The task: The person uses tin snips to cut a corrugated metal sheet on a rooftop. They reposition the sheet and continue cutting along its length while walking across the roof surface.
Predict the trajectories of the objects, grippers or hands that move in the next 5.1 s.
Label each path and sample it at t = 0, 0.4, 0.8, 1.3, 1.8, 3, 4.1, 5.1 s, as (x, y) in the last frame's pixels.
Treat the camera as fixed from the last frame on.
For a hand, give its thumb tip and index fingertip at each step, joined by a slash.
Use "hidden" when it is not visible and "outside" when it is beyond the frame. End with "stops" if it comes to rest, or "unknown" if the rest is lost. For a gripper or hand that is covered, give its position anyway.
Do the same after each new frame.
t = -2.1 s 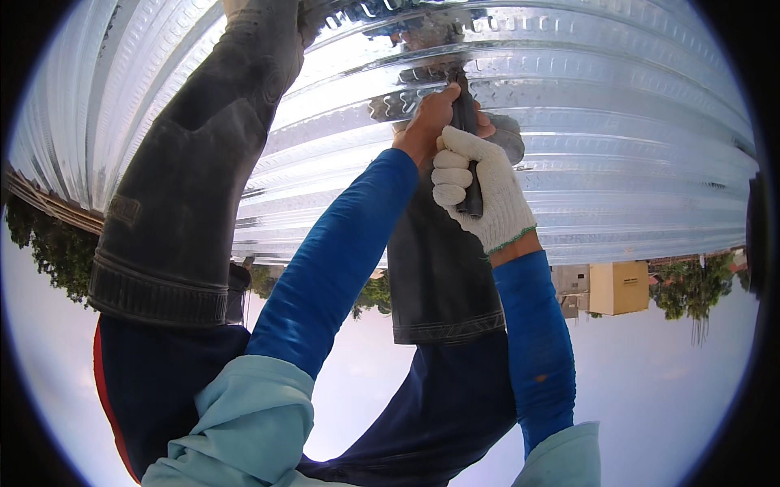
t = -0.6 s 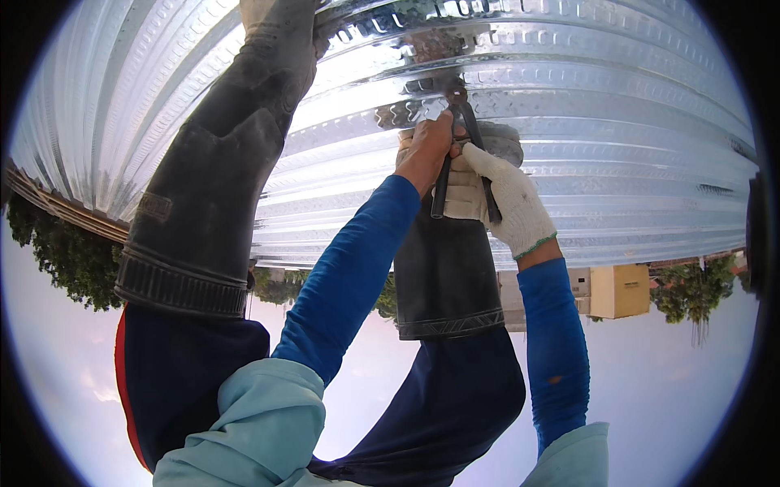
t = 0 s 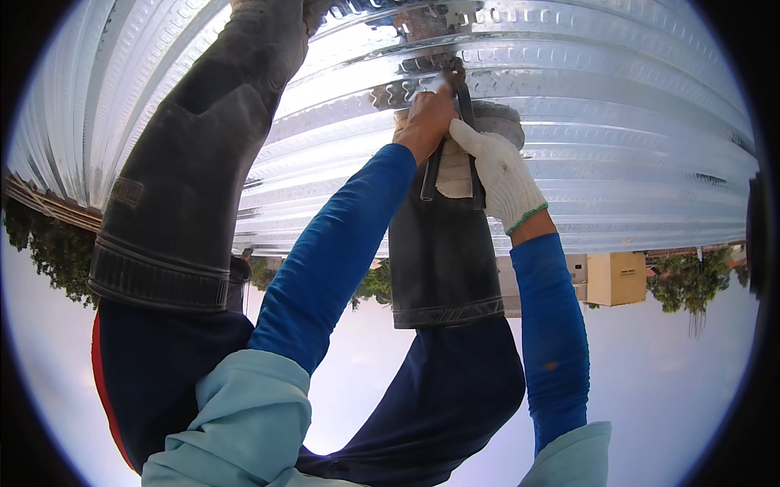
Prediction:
black long-handled pincers: (458, 124) (461, 125) (453, 128) (457, 129) (459, 130) (511, 271) (469, 428) (375, 475)
left hand: (448, 91)/(448, 107) (450, 88)/(451, 103) (447, 100)/(442, 93) (447, 95)/(445, 93) (472, 94)/(463, 114) (538, 223)/(517, 239) (203, 453)/(177, 429) unknown
right hand: (459, 123)/(445, 144) (480, 140)/(448, 149) (461, 137)/(436, 153) (455, 133)/(444, 155) (452, 142)/(445, 161) (512, 314)/(485, 307) (423, 455)/(414, 439) outside/(321, 484)

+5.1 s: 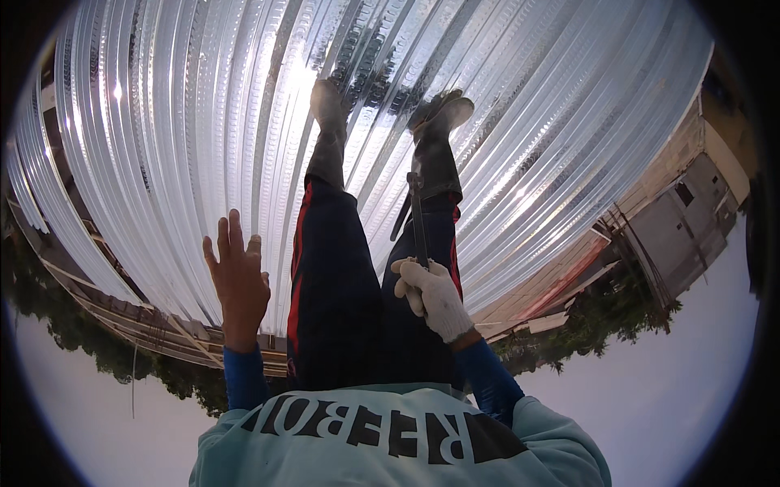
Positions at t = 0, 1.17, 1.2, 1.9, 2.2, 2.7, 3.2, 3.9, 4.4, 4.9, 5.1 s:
black long-handled pincers: (419, 234) (439, 240) (439, 237) (434, 246) (433, 246) (434, 216) (416, 142) (422, 124) (423, 113) stops
left hand: (288, 241)/(262, 220) (416, 253)/(407, 264) (415, 250)/(403, 261) (417, 270)/(398, 266) (418, 279)/(401, 270) (418, 237)/(402, 241) (414, 152)/(400, 153) (417, 130)/(419, 138) (417, 119)/(424, 125) (425, 120)/(434, 121) (423, 116)/(433, 119)
right hand: (406, 263)/(398, 270) (453, 281)/(439, 293) (451, 276)/(438, 289) (449, 266)/(420, 271) (439, 263)/(415, 268) (436, 212)/(428, 220) (413, 150)/(403, 157) (424, 123)/(432, 132) (424, 107)/(432, 115) stops

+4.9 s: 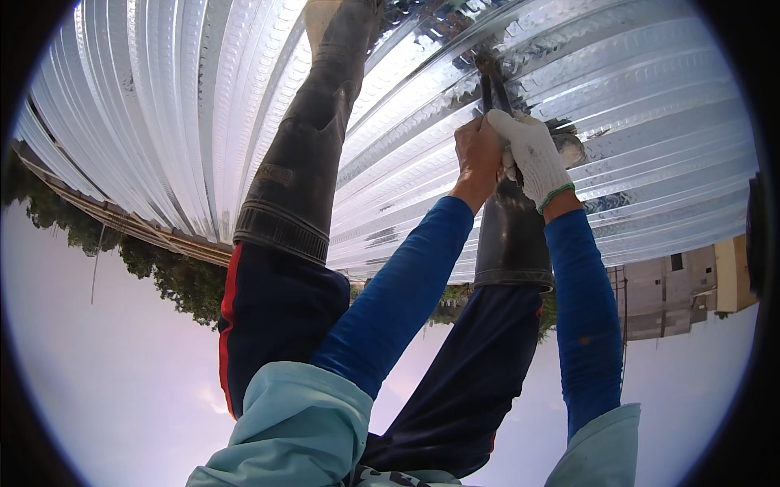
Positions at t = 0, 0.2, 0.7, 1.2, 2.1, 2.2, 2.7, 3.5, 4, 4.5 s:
black long-handled pincers: (496, 110) (497, 110) (500, 118) (501, 114) (493, 115) (488, 113) (488, 111) (493, 113) (522, 98) (535, 131)
left hand: (494, 120)/(508, 129) (493, 111)/(507, 122) (479, 110)/(491, 120) (484, 97)/(500, 121) (499, 113)/(502, 124) (496, 117)/(491, 128) (496, 122)/(487, 130) (498, 122)/(502, 135) (521, 88)/(543, 114) (526, 136)/(536, 153)
right hand: (495, 113)/(500, 130) (500, 107)/(504, 128) (504, 104)/(493, 123) (495, 129)/(489, 130) (488, 160)/(491, 135) (480, 159)/(484, 131) (473, 163)/(477, 129) (486, 153)/(485, 142) (537, 113)/(527, 116) (548, 154)/(540, 154)

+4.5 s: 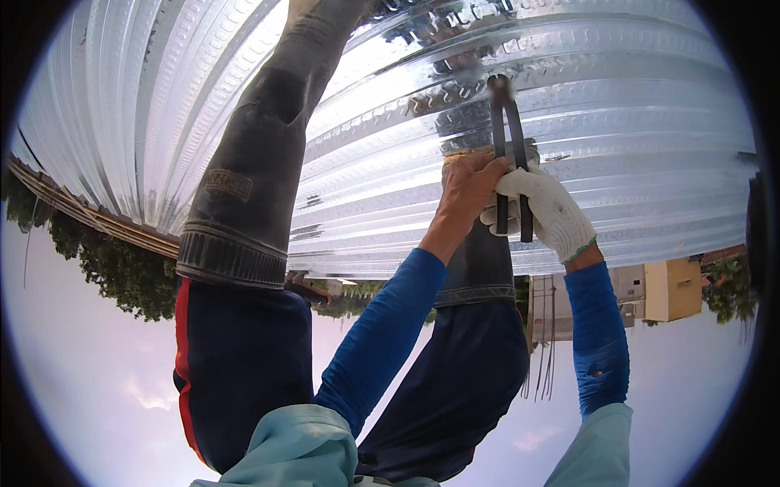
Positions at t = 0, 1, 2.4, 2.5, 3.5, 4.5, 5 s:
black long-handled pincers: (508, 151) (481, 125) (502, 124) (504, 121) (486, 136) (489, 127) (489, 124)
left hand: (499, 154)/(504, 172) (473, 119)/(481, 140) (508, 96)/(515, 107) (514, 102)/(517, 110) (477, 119)/(488, 144) (474, 111)/(488, 132) (476, 107)/(489, 128)
right hand: (519, 176)/(508, 175) (490, 127)/(486, 147) (504, 139)/(497, 153) (511, 139)/(508, 154) (503, 175)/(488, 178) (506, 145)/(513, 169) (506, 143)/(509, 167)

